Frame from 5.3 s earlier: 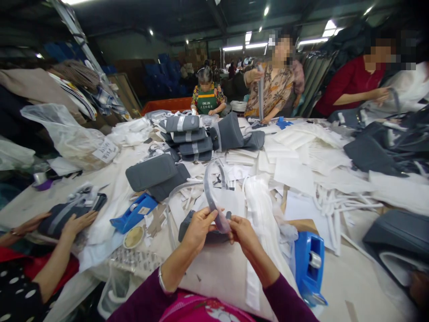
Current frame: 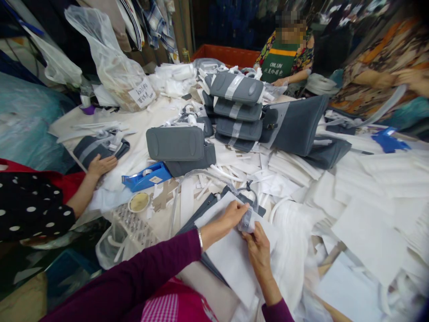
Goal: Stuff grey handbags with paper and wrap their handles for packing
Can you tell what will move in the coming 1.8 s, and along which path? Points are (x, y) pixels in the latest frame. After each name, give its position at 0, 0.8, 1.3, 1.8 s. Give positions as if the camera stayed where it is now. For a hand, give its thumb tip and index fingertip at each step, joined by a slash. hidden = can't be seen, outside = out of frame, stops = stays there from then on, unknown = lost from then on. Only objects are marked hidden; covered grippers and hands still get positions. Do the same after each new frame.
grey strap in translucent sleeve: (247, 220) (243, 207) (240, 204) (239, 203)
right hand: (246, 232)/(242, 231) (253, 217)/(251, 215) (248, 208)/(248, 206) (247, 205)/(246, 201)

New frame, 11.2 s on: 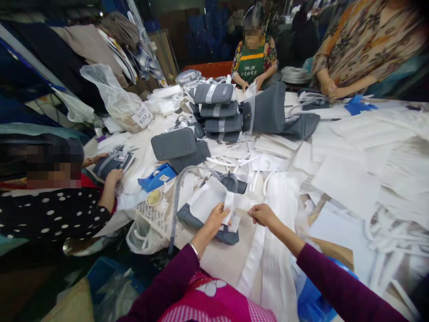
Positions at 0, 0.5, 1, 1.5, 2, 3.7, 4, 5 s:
grey handbag with white foam sheet: (212, 207) (210, 209) (210, 210) (210, 210) (206, 211) hidden (202, 210) (206, 206)
small white wrapping paper: (232, 207) (230, 212) (228, 212) (228, 211) (221, 219) (221, 219) (220, 218) (226, 206)
piece of clear tape: (244, 213) (235, 216) (233, 217) hidden hidden hidden hidden hidden
left hand: (232, 209)/(228, 209) (228, 212)/(220, 208) (228, 213)/(228, 213) (226, 212)/(229, 218) (224, 216)/(223, 218) unknown
right hand: (249, 214)/(251, 216) (236, 213)/(238, 215) (233, 216)/(236, 215) (237, 219)/(234, 210) (223, 206)/(221, 212) (222, 208)/(217, 213) (228, 207)/(215, 210) outside

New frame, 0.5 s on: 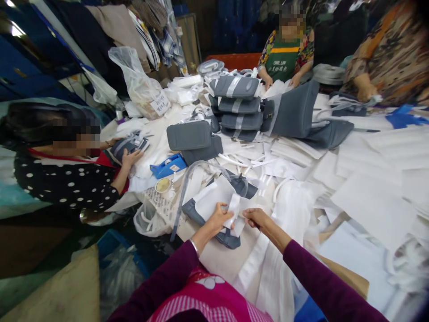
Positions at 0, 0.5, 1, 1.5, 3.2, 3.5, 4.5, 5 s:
small white wrapping paper: (237, 213) (235, 212) (234, 211) (227, 218) (227, 218) (226, 217) (234, 206) (234, 208)
left hand: (236, 213)/(227, 206) (235, 214)/(234, 213) (234, 212)/(235, 219) (231, 215)/(229, 217) unknown
right hand: (243, 214)/(245, 217) (239, 216)/(242, 217) (244, 221)/(241, 211) (231, 206)/(228, 212) (229, 207)/(224, 211) (236, 208)/(222, 208) outside outside

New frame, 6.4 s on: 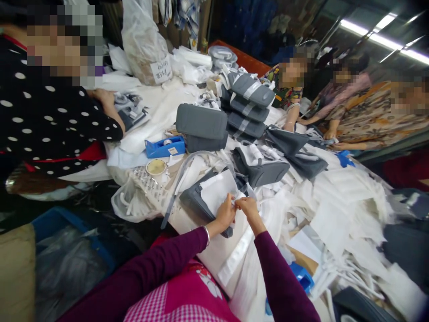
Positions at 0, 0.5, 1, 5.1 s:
grey handbag with white foam sheet: (212, 197) (212, 196) (212, 194) (216, 212)
small white wrapping paper: (237, 199) (240, 200) (239, 199) (236, 215)
piece of clear tape: (236, 207) (245, 204) hidden hidden
left hand: (237, 204)/(236, 200) (239, 206)/(236, 205) (238, 207)/(237, 205) (213, 183)/(213, 188)
right hand: (238, 203)/(237, 207) (245, 211)/(244, 205) (240, 206)/(242, 200) unknown

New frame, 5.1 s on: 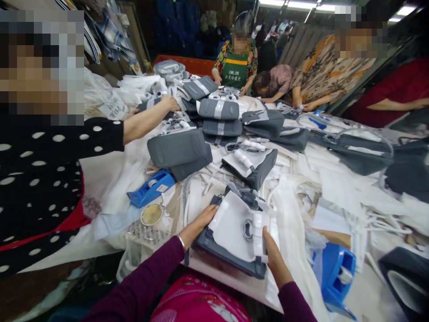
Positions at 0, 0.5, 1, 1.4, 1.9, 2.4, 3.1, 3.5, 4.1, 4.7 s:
grey handbag with white foam sheet: (235, 234) (239, 248) (245, 265) stops
grey strap in translucent sleeve: (248, 229) (252, 239) (256, 251) (261, 262) stops
grey strap in translucent sleeve: (187, 183) (191, 189) (185, 192) (200, 189) (246, 192) (247, 189) (249, 192) (257, 203) (260, 215) (260, 225)
small white wrapping paper: (258, 233) (267, 245) (278, 260) (278, 260) hidden hidden hidden hidden hidden hidden
left hand: (219, 207)/(221, 211) (210, 212)/(208, 198) (193, 185)/(195, 183) (213, 187)/(209, 184) (229, 261)/(236, 253) (254, 242)/(254, 239) (256, 244)/(257, 234) (263, 256)/(260, 240) (272, 249)/(274, 238) (275, 254)/(276, 248)

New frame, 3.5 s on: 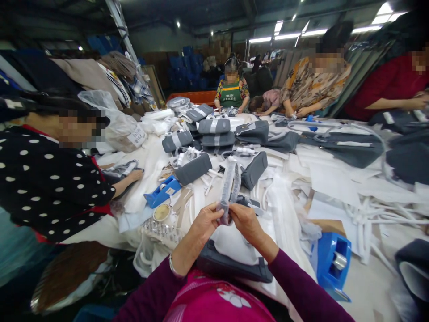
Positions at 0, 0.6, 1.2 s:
grey strap in translucent sleeve: (229, 183) (229, 189) (230, 197)
left hand: (226, 212)/(228, 204) (232, 206)/(240, 204) (237, 212)/(244, 214)
right hand: (232, 211)/(225, 211) (237, 220)/(236, 224) (237, 232)/(237, 231)

